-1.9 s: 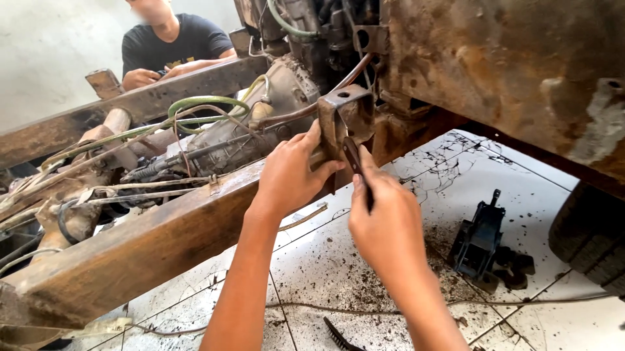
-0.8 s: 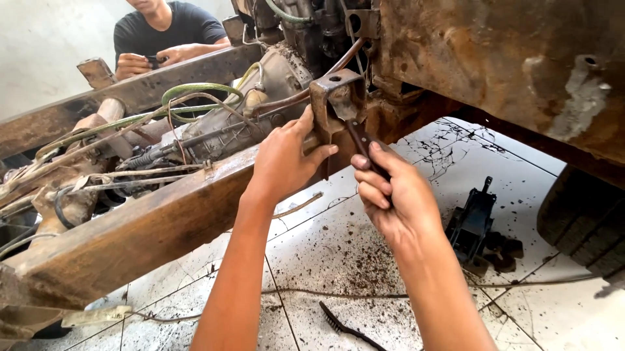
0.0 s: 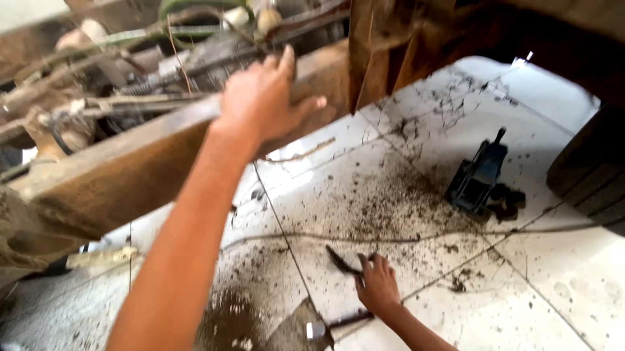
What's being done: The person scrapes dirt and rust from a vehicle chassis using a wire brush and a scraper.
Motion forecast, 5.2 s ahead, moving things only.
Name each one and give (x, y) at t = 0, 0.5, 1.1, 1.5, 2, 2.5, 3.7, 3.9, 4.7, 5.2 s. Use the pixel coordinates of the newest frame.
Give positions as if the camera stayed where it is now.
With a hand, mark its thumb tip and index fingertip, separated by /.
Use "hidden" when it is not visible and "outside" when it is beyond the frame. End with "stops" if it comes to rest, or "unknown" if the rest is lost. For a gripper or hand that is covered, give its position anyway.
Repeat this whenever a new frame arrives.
black-handled wire brush: (353, 271) (390, 186) outside outside outside outside outside (386, 78) (462, 85) (464, 74)
left hand: (326, 106)/(286, 46) (312, 106)/(279, 46) (336, 97)/(287, 71) (353, 95)/(306, 62) (348, 92)/(307, 51) (346, 93)/(305, 52) outside outside (378, 38)/(376, 52) (407, 52)/(377, 44)
right hand: (353, 281)/(357, 269) (384, 209)/(388, 189) (405, 58)/(425, 66) (421, 32)/(426, 28) (439, 19)/(455, 17) (444, 47)/(452, 33) (413, 78)/(411, 32) (410, 123)/(412, 101) (440, 133)/(455, 109) (448, 127)/(464, 101)

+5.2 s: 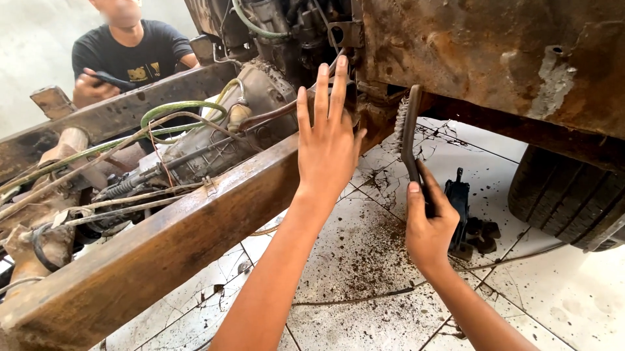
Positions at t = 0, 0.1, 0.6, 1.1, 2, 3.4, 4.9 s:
black-handled wire brush: (410, 161) (410, 159) (409, 153) (401, 151) (374, 171) (401, 108) (408, 145)
left hand: (365, 131)/(339, 127) (361, 129)/(342, 135) (360, 127)/(351, 131) (361, 128)/(349, 132) (310, 103)/(296, 82) (297, 133)/(284, 152) (311, 148)/(298, 138)
right hand: (410, 187)/(418, 164) (411, 186)/(419, 162) (412, 181)/(420, 157) (409, 179)/(415, 155) (389, 203)/(387, 190) (422, 124)/(419, 121) (433, 163)/(441, 160)

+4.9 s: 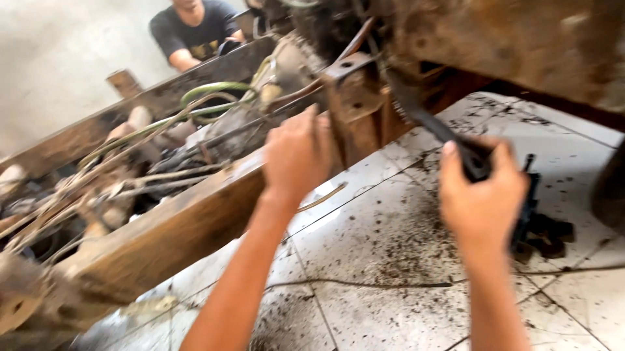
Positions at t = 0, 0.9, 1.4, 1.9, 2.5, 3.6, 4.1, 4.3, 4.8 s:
black-handled wire brush: (430, 122) (325, 200) (284, 187) (202, 332) (40, 298) (72, 187) (195, 200) (175, 289) (216, 257)
left hand: (322, 124)/(313, 113) outside/(375, 346) outside/(394, 341) outside/(399, 348) outside/(412, 346) unknown
right hand: (458, 144)/(471, 141) (342, 228)/(340, 215) (288, 224)/(295, 206) (220, 315)/(247, 301) (79, 289)/(120, 297) (84, 247)/(108, 249) (200, 250)/(196, 229) (215, 304)/(199, 289) (268, 268)/(251, 251)

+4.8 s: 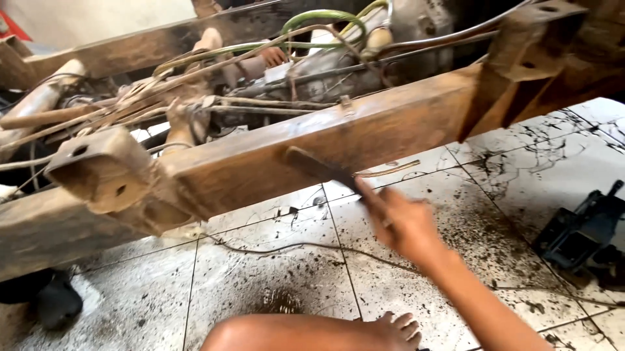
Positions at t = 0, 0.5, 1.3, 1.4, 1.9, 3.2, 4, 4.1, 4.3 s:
black-handled wire brush: (340, 176) (474, 133) (521, 169) (557, 151) (558, 124) (593, 102) (584, 105) (600, 93) outside
left hand: outside/(424, 334) (428, 230)/(423, 220) (459, 92)/(435, 61) (458, 93)/(431, 64) (459, 93)/(433, 60) (461, 94)/(435, 60) (464, 87)/(436, 52) (464, 87)/(438, 54) (468, 84)/(435, 59)
right hand: (390, 197)/(381, 176) (458, 170)/(461, 152) (504, 182)/(511, 169) (533, 169)/(526, 160) (550, 156)/(526, 173) (593, 119)/(562, 123) (598, 114)/(578, 107) (597, 116)/(572, 115) outside/(620, 108)

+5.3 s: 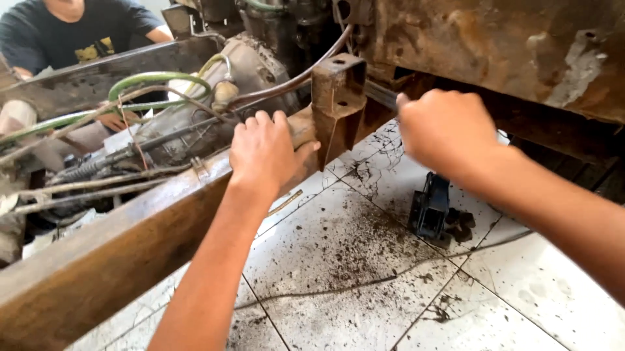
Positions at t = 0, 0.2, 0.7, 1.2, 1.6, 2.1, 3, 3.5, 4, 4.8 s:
black-handled wire brush: (391, 99) (426, 109) (417, 114) (433, 101) (420, 103) (396, 107) (392, 125) (407, 97) (398, 120) (391, 126)
right hand: (412, 115)/(410, 96) (422, 118)/(424, 106) (419, 131)/(434, 136) (430, 125)/(437, 120) (410, 143)/(405, 116) (365, 147)/(375, 114) (361, 155)/(373, 130) (365, 137)/(373, 112) (363, 160)/(374, 134) (361, 171)/(372, 147)

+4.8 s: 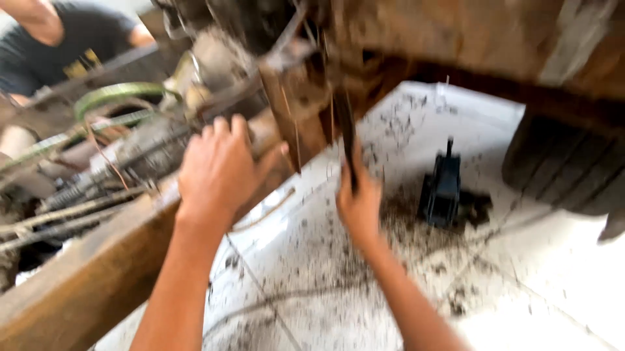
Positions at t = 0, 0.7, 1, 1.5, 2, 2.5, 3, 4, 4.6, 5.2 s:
metal scraper with dark wooden handle: hidden outside outside (367, 133) (358, 115) (354, 119) (356, 126) (358, 104) (364, 147) (366, 143)
black-handled wire brush: (346, 122) outside stops
right hand: (346, 167)/(357, 139) outside/(336, 343) outside (370, 163)/(373, 131) (370, 133)/(371, 127) (365, 148)/(365, 118) (365, 144)/(365, 125) (364, 136)/(362, 116) (365, 160)/(368, 139) (372, 147)/(365, 142)

